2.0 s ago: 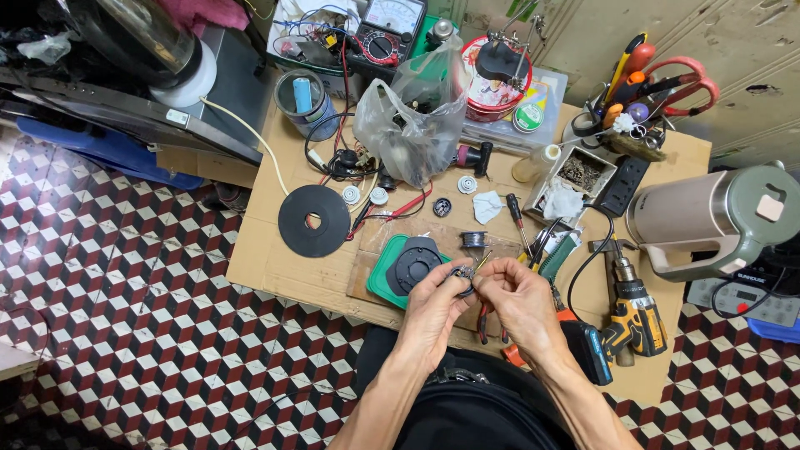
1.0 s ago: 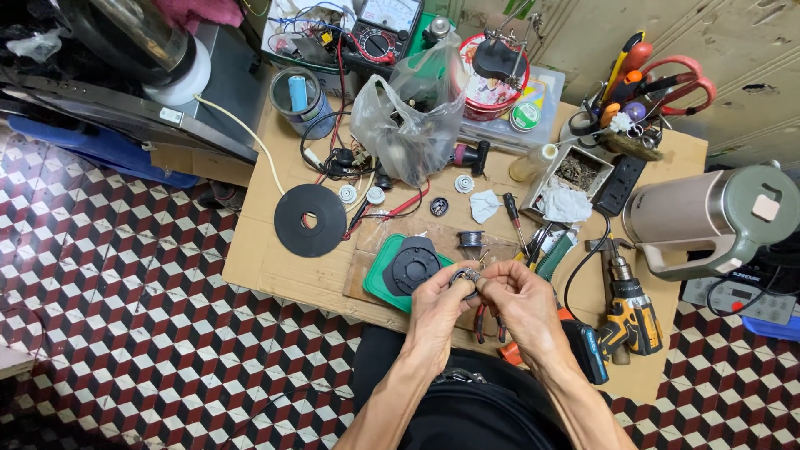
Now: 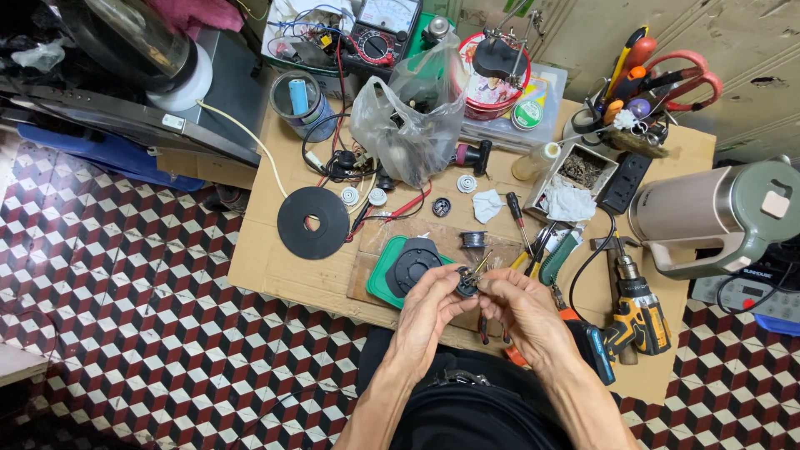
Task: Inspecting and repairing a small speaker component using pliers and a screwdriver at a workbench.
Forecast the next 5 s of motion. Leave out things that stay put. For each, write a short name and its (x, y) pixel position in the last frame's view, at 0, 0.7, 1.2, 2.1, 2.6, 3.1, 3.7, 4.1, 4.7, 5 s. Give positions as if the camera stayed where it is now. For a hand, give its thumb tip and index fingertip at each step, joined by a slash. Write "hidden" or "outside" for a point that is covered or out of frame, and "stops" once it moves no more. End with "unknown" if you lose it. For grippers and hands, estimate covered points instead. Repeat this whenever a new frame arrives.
small round black component with metal contacts: (465, 284) (462, 282) (453, 278) (463, 294) (460, 289) (459, 290) (453, 290) (444, 282) (444, 288) (443, 288)
left hand: (451, 277)/(463, 270) (452, 279)/(463, 265) (458, 286)/(453, 265) (463, 310)/(461, 282) (465, 310)/(441, 254) (461, 309)/(443, 253) (458, 310)/(442, 255) (431, 284)/(441, 267) (425, 281)/(449, 286) (428, 280)/(447, 290)
right hand: (491, 282)/(485, 281) (485, 285)/(482, 285) (478, 287)/(474, 286) (485, 285)/(474, 271) (481, 287)/(478, 263) (479, 289)/(475, 261) (472, 288)/(469, 263) (474, 286)/(460, 278) (469, 283)/(466, 290) (466, 289)/(465, 297)

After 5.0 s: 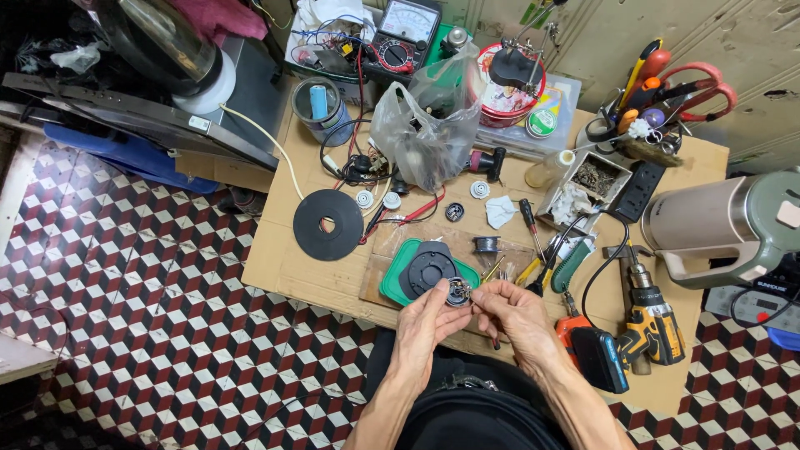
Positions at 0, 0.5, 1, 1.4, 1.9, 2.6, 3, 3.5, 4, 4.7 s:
small round black component with metal contacts: (456, 292) (460, 292) (463, 291) (450, 293) (439, 304) (447, 299) hidden hidden hidden hidden
red and black needle-nose pliers: (495, 340) (495, 340) (495, 340) (495, 340) (495, 340) (495, 340) (495, 340) (495, 340) (515, 297) (561, 306)
tiny metal contact strip: hidden (473, 289) (475, 291) (472, 292) (497, 288) (522, 287) (510, 287) (507, 280) (499, 277) (490, 286)
left hand: (442, 284)/(460, 295) (445, 283)/(466, 292) (451, 286)/(460, 276) (443, 288)/(450, 280) (434, 296)/(436, 290) (444, 297)/(441, 286) (476, 291)/(484, 284) (504, 287)/(503, 279) (490, 287)/(494, 275) (483, 291)/(489, 284)
right hand: (479, 294)/(477, 302) (479, 292)/(477, 302) (483, 294)/(478, 301) (484, 292)/(478, 302) (507, 294)/(500, 291) (532, 294)/(525, 288) (521, 289)/(515, 286) (513, 290)/(506, 285) (492, 307)/(519, 292) (525, 319)/(511, 308)

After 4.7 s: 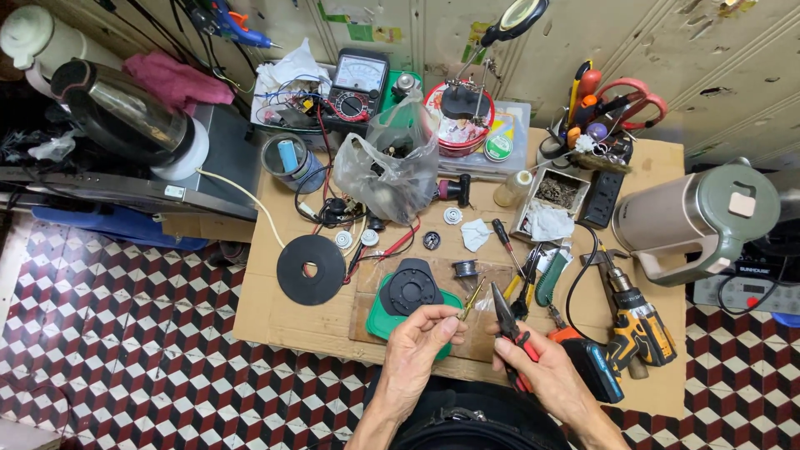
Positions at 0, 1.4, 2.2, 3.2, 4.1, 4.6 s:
red and black needle-nose pliers: (512, 333) (491, 350) (482, 350) (484, 348) (487, 342) (490, 344)
left hand: (451, 323)/(459, 314) (450, 328)/(457, 323) (445, 323)/(453, 321) (449, 330)/(460, 331) stops
right hand: (501, 344)/(488, 334) (492, 369)/(484, 333) (486, 372)/(474, 358) (482, 372)/(473, 341) (488, 362)/(483, 327) (491, 366)/(485, 327)

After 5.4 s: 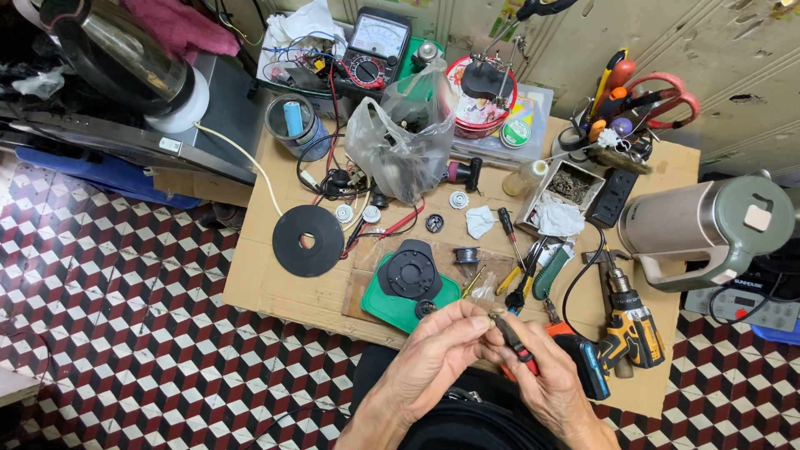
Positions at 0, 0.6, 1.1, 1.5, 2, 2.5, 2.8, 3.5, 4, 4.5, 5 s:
small round black component with metal contacts: (425, 309) (425, 309) (425, 309) (425, 309) (425, 309) (425, 309) (425, 309) (425, 309) (425, 309) (437, 310) (462, 309)
red and black needle-nose pliers: (515, 341) (516, 342) (515, 340) (515, 340) (515, 338) (516, 326) (499, 315) (495, 309) (489, 302) stops
tiny metal contact strip: (490, 316) (490, 313) (491, 310) (492, 308) (491, 305) (488, 303) (488, 298) (472, 305) (495, 317) (492, 340) (481, 319)
left hand: (477, 319)/(487, 322) (479, 318)/(481, 317) (480, 316)/(484, 316) (480, 315)/(484, 314) (479, 314)/(483, 314) (479, 313)/(485, 309) (478, 310)/(484, 300) (462, 312)/(466, 305) (407, 292)/(400, 258) (427, 330)/(444, 301) (459, 330)/(472, 295)
right hand: (503, 357)/(506, 314) (504, 355)/(508, 313) (501, 352)/(507, 311) (502, 351)/(505, 310) (503, 350)/(506, 309) (503, 338)/(510, 304) (494, 324)/(501, 315) (488, 312)/(474, 301) (509, 325)/(501, 325) (501, 349)/(495, 343) (494, 328)/(486, 322)

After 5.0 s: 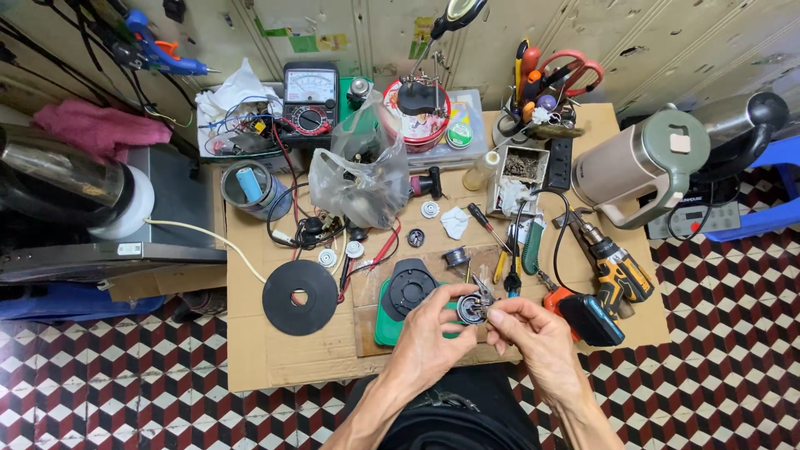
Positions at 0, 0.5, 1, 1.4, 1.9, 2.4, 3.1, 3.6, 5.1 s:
left hand: (473, 329)/(472, 292) (477, 330)/(476, 291) (479, 333)/(479, 293) (471, 323)/(478, 296) (480, 316)/(480, 294) (479, 315)/(480, 292) (481, 318)/(477, 294) (475, 316)/(472, 294) (457, 310)/(480, 296)

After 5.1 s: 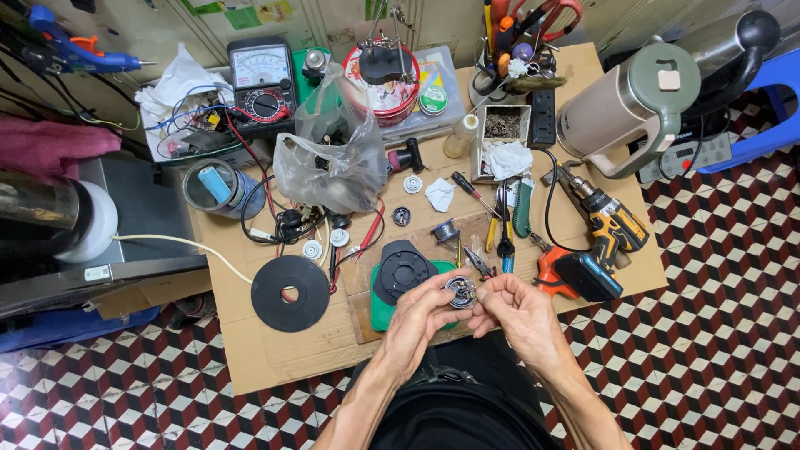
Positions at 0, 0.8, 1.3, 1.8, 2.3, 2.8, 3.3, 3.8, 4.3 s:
small round black component with metal contacts: (459, 292) (456, 297) (452, 299) (454, 299) (453, 302) (448, 305) (376, 295) (404, 298) (429, 281)
left hand: (445, 292)/(468, 273) (461, 301)/(460, 284) (460, 302)/(465, 285) (460, 305)/(467, 293) (459, 305)/(464, 291) (453, 305)/(456, 294) (378, 292)/(378, 280) (411, 295)/(411, 282) (440, 283)/(438, 268)
right hand: (483, 291)/(478, 297) (480, 293)/(474, 299) (478, 294)/(471, 299) (477, 294)/(472, 303) (474, 295)/(471, 301) (474, 298)/(469, 305) (468, 281)/(470, 277) (450, 274)/(451, 267) (467, 279)/(460, 273)

